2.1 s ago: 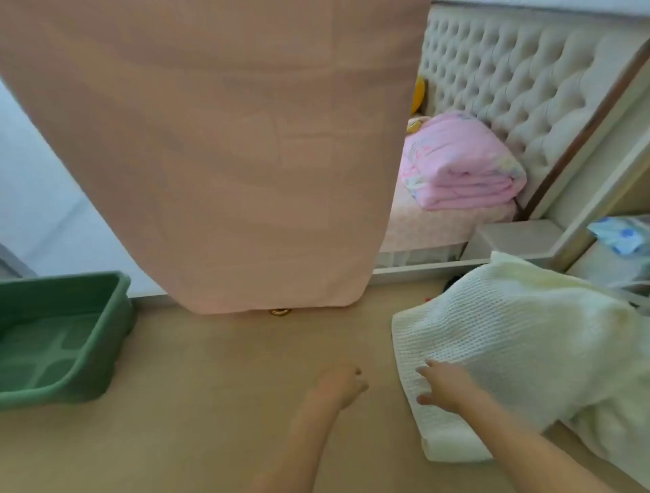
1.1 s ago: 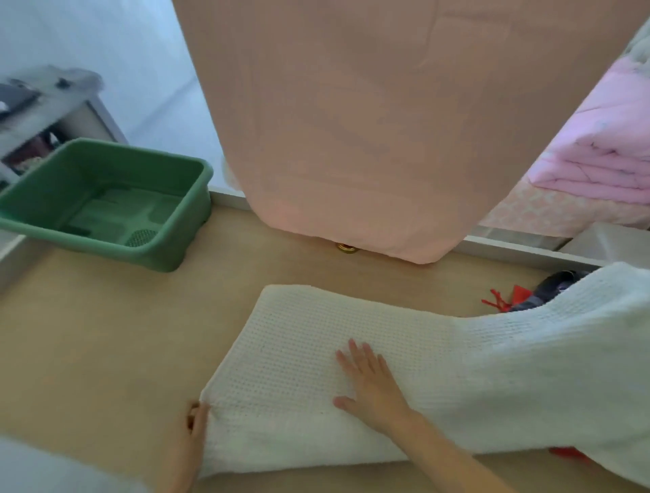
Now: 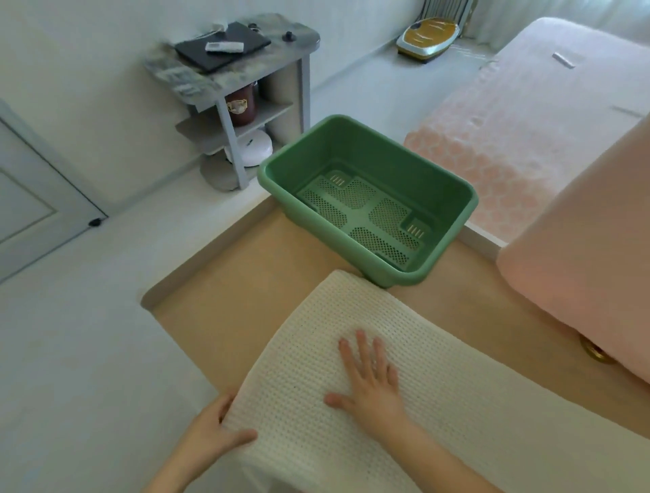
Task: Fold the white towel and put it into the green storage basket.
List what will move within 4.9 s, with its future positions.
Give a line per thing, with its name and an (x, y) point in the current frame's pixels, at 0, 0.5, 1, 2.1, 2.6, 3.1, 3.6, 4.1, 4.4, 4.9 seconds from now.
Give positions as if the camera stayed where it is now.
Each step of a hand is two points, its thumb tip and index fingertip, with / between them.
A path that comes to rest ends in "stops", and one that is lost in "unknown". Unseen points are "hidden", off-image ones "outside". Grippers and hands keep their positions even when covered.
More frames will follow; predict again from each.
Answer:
white knit towel: (447, 417) (358, 359) (349, 344) (309, 328) (344, 355) (428, 426) (476, 481) outside outside outside
left hand: (260, 438)/(256, 405) (186, 344)/(177, 352) (231, 394)/(239, 403) (224, 317)/(203, 296) (279, 356)/(268, 328) outside outside outside outside outside
right hand: (322, 392)/(346, 337) (278, 332)/(297, 286) (269, 326)/(292, 284) (250, 297)/(269, 259) unknown

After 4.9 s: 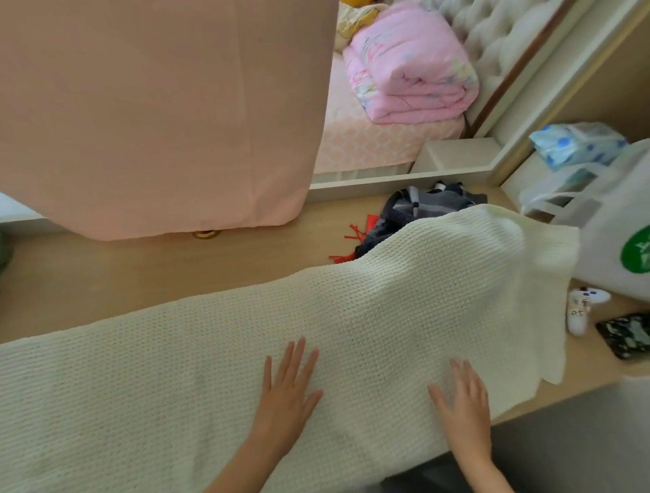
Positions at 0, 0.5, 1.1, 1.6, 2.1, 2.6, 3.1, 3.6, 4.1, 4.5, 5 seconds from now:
white knit towel: (295, 371) (348, 355) (405, 333) (403, 331) (401, 317) (397, 324) (374, 334) (312, 364) (253, 392) (65, 455) outside
left hand: (314, 384)/(308, 353) (352, 310)/(349, 291) (436, 236)/(434, 224) (452, 280)/(460, 244) (507, 291)/(500, 294) (486, 288)/(494, 292) (357, 348)/(373, 345) (326, 392)/(339, 382) (220, 431)/(228, 427) outside outside
right hand: (429, 386)/(451, 360) (484, 390)/(503, 380) (567, 407)/(587, 399) (556, 357)/(569, 369) (497, 332)/(495, 335) (552, 308)/(548, 294) (437, 330)/(435, 312) (419, 264)/(422, 258) (294, 273)/(297, 264) (55, 314)/(67, 298) outside

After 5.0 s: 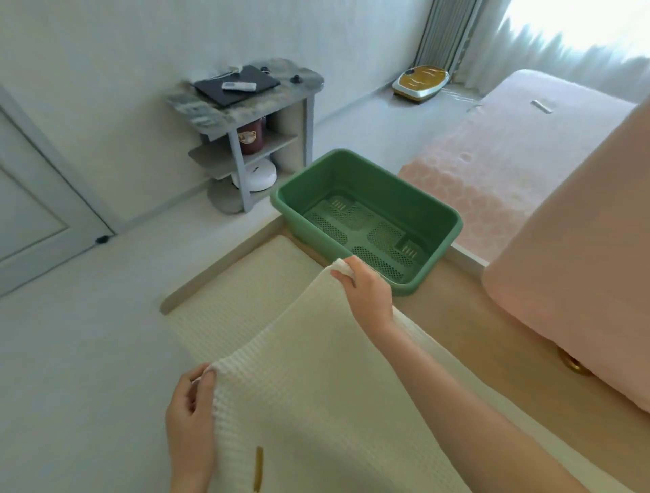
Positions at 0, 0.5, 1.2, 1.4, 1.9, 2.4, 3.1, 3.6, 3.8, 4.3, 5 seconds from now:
white knit towel: (335, 396) (266, 343) (275, 340) (282, 340) (316, 377) (314, 378) (317, 377) (335, 381) (338, 387) (367, 402) (370, 398)
left hand: (211, 372)/(217, 369) (142, 317)/(149, 315) (159, 316)/(163, 318) (177, 317)/(177, 318) (220, 364)/(222, 388) (235, 337)/(229, 344) (255, 323)/(255, 309) (289, 337)/(285, 313) (310, 347)/(306, 321) (340, 340)/(344, 319) (338, 326)/(340, 303)
right hand: (334, 268)/(343, 275) (264, 223)/(274, 231) (268, 243)/(279, 237) (278, 252)/(285, 248) (331, 300)/(338, 300) (321, 274)/(318, 267) (326, 332)/(341, 302) (306, 307)/(311, 280) (332, 320)/(327, 303) (443, 368)/(442, 362) (570, 424)/(573, 428)

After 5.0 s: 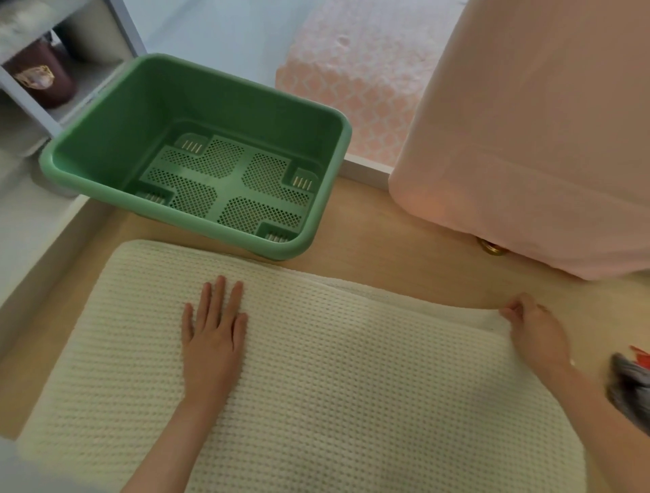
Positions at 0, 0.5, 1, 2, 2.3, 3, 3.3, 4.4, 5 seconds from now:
white knit towel: (305, 381) (303, 385) (303, 386) (298, 386) (293, 388) (334, 399) (339, 393) (365, 419) (336, 404)
left hand: (238, 316)/(233, 284) (292, 332)/(288, 299) (291, 316)/(285, 285) (295, 317)/(285, 286) (294, 317)/(285, 286) (294, 316)/(286, 284) (294, 315)/(285, 284) (290, 391)/(292, 351) (369, 441)/(368, 395)
right hand: (503, 312)/(506, 315) (380, 315)/(392, 303) (438, 299)/(444, 284) (336, 441)/(329, 409) (478, 404)/(474, 396) (620, 394)/(628, 409) outside outside (510, 480)/(539, 457)

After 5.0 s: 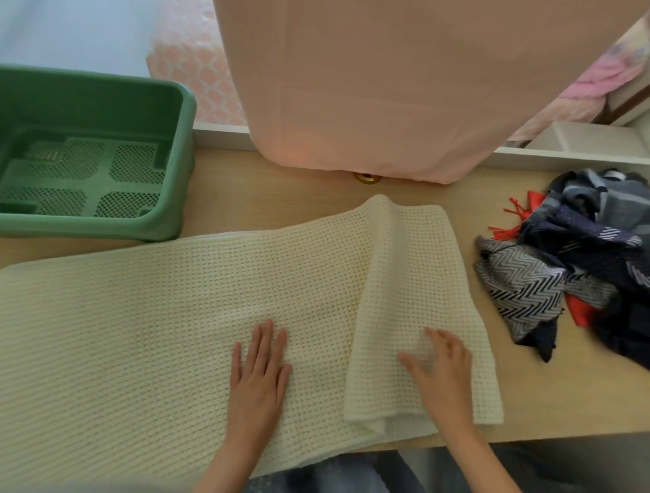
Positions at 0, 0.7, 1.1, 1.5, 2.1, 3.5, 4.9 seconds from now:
white knit towel: (249, 346) (263, 343) (267, 338) (283, 335) (313, 335) (329, 332) (335, 347)
left hand: (283, 365)/(277, 330) (287, 360)/(282, 328) (397, 445)/(395, 409) (401, 437)/(394, 417) (394, 373)/(399, 360) (444, 369)/(423, 325) (449, 352)/(426, 318)
right hand: (401, 354)/(424, 331) (458, 361)/(462, 342) (485, 406)/(489, 386) (497, 387)/(493, 375) (534, 365)/(513, 361) (486, 267)/(491, 249) (519, 329)/(523, 320)

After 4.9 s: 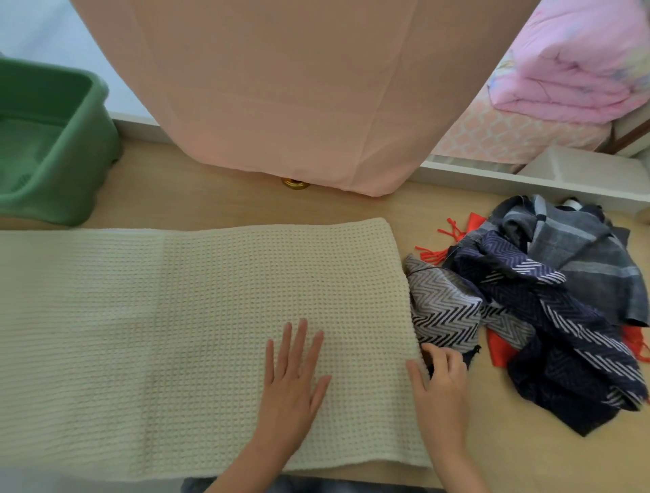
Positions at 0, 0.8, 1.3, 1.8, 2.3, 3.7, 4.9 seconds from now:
white knit towel: (198, 351) (163, 346) (166, 334) (167, 322) (185, 328) (63, 363) outside
left hand: (324, 373)/(311, 333) (219, 321)/(216, 295) (114, 248)/(121, 228) (123, 228)/(131, 218) (228, 317)/(223, 286) (145, 375)/(141, 367) outside
right hand: (413, 359)/(422, 350) (302, 317)/(312, 283) (181, 235)/(183, 220) (189, 224)/(194, 222) (372, 255)/(400, 241) (195, 231)/(204, 206) outside

